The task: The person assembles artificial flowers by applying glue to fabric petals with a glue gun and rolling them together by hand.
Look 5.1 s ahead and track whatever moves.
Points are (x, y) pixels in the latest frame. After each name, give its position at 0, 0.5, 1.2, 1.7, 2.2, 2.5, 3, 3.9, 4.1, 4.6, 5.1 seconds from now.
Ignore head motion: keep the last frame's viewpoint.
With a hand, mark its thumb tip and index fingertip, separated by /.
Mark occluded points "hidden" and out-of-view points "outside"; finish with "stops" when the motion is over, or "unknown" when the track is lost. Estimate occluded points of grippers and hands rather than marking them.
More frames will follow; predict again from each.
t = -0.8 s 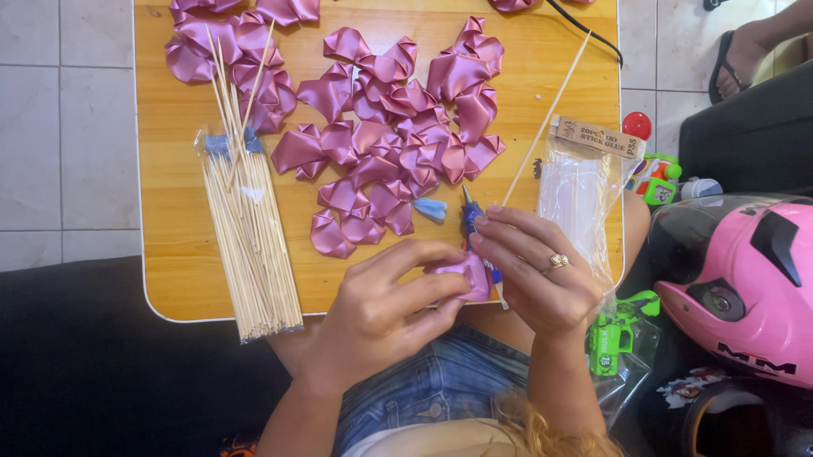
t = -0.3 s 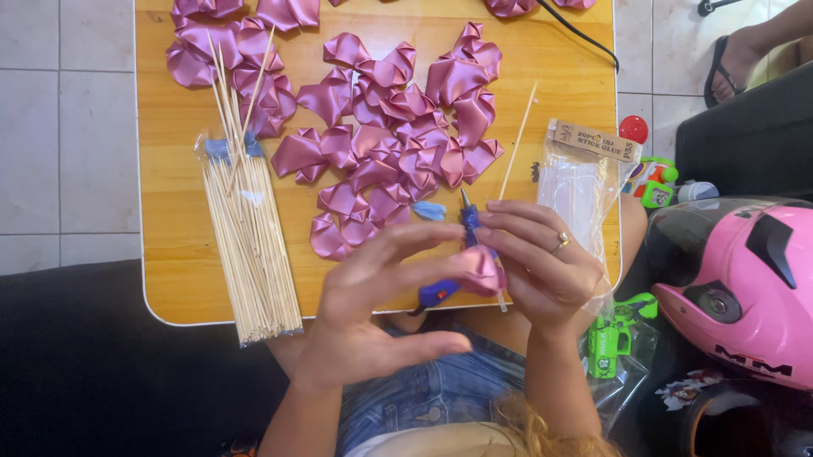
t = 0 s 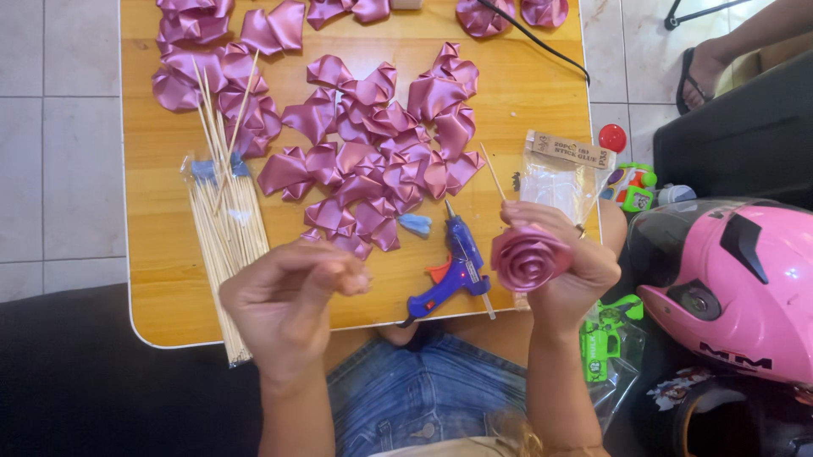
pink satin rose on a wooden skewer: (528, 258) (527, 286) (546, 243) (508, 212) (479, 161) (477, 160) (482, 137) stops
blue hot glue gun: (462, 261) (462, 261) (462, 261) (462, 261) (460, 252) (444, 265) (248, 294) (328, 272) (331, 256) (328, 220) (353, 179)
pink satin petal: (351, 245) (351, 245) (351, 245) (351, 245) (351, 245) (351, 245) (351, 245) hidden hidden hidden (418, 214)
left hand: (336, 263)/(338, 260) (542, 330)/(545, 220) (563, 361)/(582, 282) (364, 249)/(359, 236) (457, 311)/(433, 251) (438, 309)/(430, 269) (294, 303)/(312, 302) (369, 275)/(374, 283) (376, 261)/(380, 277) (362, 236)/(353, 238) (407, 207)/(400, 209)
right hand: (497, 233)/(514, 227) (494, 271)/(509, 243) (520, 247)/(513, 239) (515, 206)/(518, 207) (521, 175)/(510, 153) (477, 153)/(482, 149) (424, 202)/(428, 190) (387, 238)/(401, 217) (427, 235)/(429, 230) (381, 234)/(378, 223) (403, 222)/(405, 213)

